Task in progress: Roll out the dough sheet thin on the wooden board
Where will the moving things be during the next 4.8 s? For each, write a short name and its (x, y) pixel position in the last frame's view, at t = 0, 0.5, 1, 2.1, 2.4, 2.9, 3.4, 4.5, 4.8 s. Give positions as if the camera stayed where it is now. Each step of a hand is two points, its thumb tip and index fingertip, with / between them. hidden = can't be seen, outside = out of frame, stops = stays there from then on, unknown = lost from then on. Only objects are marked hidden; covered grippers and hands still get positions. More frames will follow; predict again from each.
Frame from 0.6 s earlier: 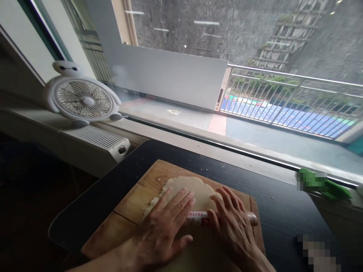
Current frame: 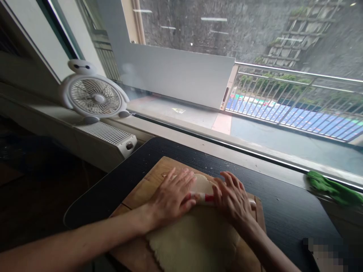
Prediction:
wooden rolling pin with red and white label: (206, 199) (207, 192) (206, 192) (202, 207) (214, 188) (218, 195) (216, 189) (212, 189) (201, 204)
left hand: (193, 201)/(197, 181) (191, 195)/(197, 177) (190, 197)/(197, 176) (182, 191)/(189, 175) (211, 165)/(208, 160) (215, 165)/(213, 159) (219, 163)/(216, 159) (210, 167)/(207, 158) (194, 186)/(195, 172)
right hand: (217, 187)/(215, 180) (216, 186)/(214, 184) (217, 188)/(216, 178) (206, 231)/(210, 204) (224, 199)/(225, 190) (228, 206)/(232, 193) (231, 198)/(233, 189) (230, 187)/(232, 180) (210, 221)/(213, 200)

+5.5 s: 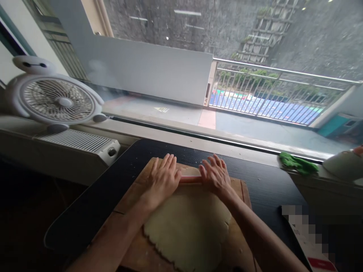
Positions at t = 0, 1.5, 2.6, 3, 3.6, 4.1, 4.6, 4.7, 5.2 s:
wooden rolling pin with red and white label: (191, 179) (181, 173) (214, 168) (218, 177) (220, 179) (216, 182) (236, 182) (237, 176) (230, 174)
wooden cutting board: (183, 221) (183, 221) (183, 221) (183, 221) (183, 221) (183, 221) (188, 216) (188, 216) (187, 209)
left hand: (180, 171)/(178, 158) (175, 170)/(172, 156) (174, 156)/(175, 160) (189, 176)/(185, 175) (172, 188)/(175, 185) (166, 186)/(162, 188) (159, 179)/(151, 171) (161, 178)/(152, 171) (165, 170)/(155, 159)
right hand: (203, 167)/(204, 162) (191, 156)/(190, 150) (221, 180)/(222, 179) (226, 194)/(224, 187) (223, 198)/(217, 185) (221, 200)/(220, 194) (244, 198)/(245, 197) (244, 191)/(244, 189) (238, 185)/(236, 180)

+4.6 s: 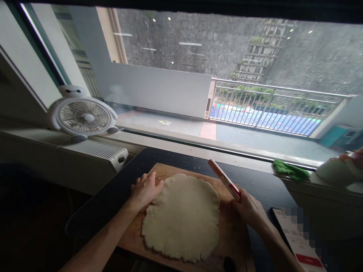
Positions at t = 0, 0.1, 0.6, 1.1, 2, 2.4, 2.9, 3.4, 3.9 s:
wooden rolling pin with red and white label: (229, 185) (230, 180) (224, 178) (202, 181) (202, 182) (197, 185) (196, 183) (196, 181) (198, 175)
left hand: (161, 181)/(155, 175) (163, 181)/(155, 175) (166, 173)/(158, 164) (193, 162)/(192, 160) (190, 179)/(191, 169) (187, 180)/(187, 168) (186, 174)/(187, 165) (186, 174)/(188, 166) (188, 169)/(188, 163)
right hand: (236, 200)/(237, 199) (236, 193)/(236, 192) (230, 187)/(229, 183) (211, 171)/(213, 173) (209, 172)/(210, 168) (207, 178)/(207, 171) (206, 178)/(206, 171) (206, 178)/(207, 171) (206, 171)/(206, 168)

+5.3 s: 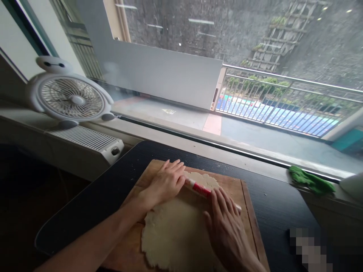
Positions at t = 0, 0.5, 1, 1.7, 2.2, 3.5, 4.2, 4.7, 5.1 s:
wooden rolling pin with red and white label: (200, 190) (206, 184) (205, 183) (201, 191) (199, 186) (230, 181) (219, 177) (210, 189) (202, 198)
pale dough sheet: (184, 225) (184, 225) (184, 225) (184, 225) (184, 225) (188, 217) (182, 203) (193, 213) (186, 220)
left hand: (187, 172)/(189, 166) (211, 163)/(208, 161) (211, 161)/(206, 156) (202, 181)/(202, 170) (201, 175)/(202, 168) (189, 166)/(184, 167) (182, 172)/(178, 170) (157, 205)/(157, 201) (185, 172)/(186, 168)
right hand: (210, 205)/(212, 187) (221, 191)/(226, 183) (224, 182)/(228, 175) (218, 189)/(218, 179) (217, 178)/(215, 172) (239, 197)/(240, 199) (220, 212)/(220, 202) unknown

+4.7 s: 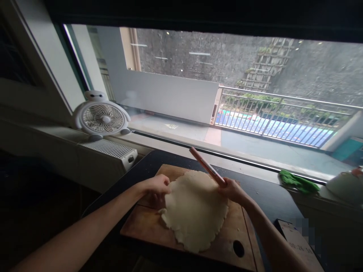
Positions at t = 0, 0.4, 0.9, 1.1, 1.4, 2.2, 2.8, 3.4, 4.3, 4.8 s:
wooden rolling pin with red and white label: (209, 183) (203, 191) (203, 185) (202, 185) (201, 188) (204, 179) (204, 174) (203, 175) (203, 172) (204, 172)
pale dough sheet: (196, 209) (190, 214) stops
left hand: (169, 196)/(169, 194) (190, 170)/(190, 168) (169, 192)/(167, 195) (158, 216)/(157, 219) (179, 179)/(179, 181) (197, 165)/(195, 166) (198, 162)/(197, 164) (196, 165)/(195, 166) (198, 159)/(195, 164) (197, 156)/(194, 162)

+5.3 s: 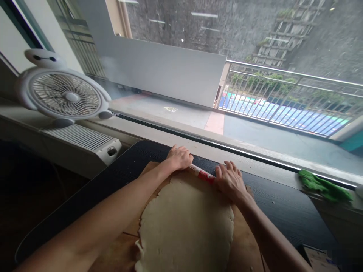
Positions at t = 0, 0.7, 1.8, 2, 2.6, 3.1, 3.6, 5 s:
wooden rolling pin with red and white label: (203, 175) (197, 184) (238, 189) (237, 190) (231, 194) (213, 196) (210, 203) (207, 181)
pale dough sheet: (186, 224) (186, 224) (185, 230) (186, 229) (176, 228) (189, 240) stops
left hand: (191, 157)/(189, 161) (187, 165)/(185, 160) (182, 173)/(179, 177) (195, 185)/(189, 185) (171, 188)/(168, 186) (163, 181)/(164, 179) (197, 186)/(197, 181) (199, 165)/(196, 164)
right hand: (217, 171)/(218, 169) (210, 189)/(212, 177) (242, 210)/(243, 209) unknown

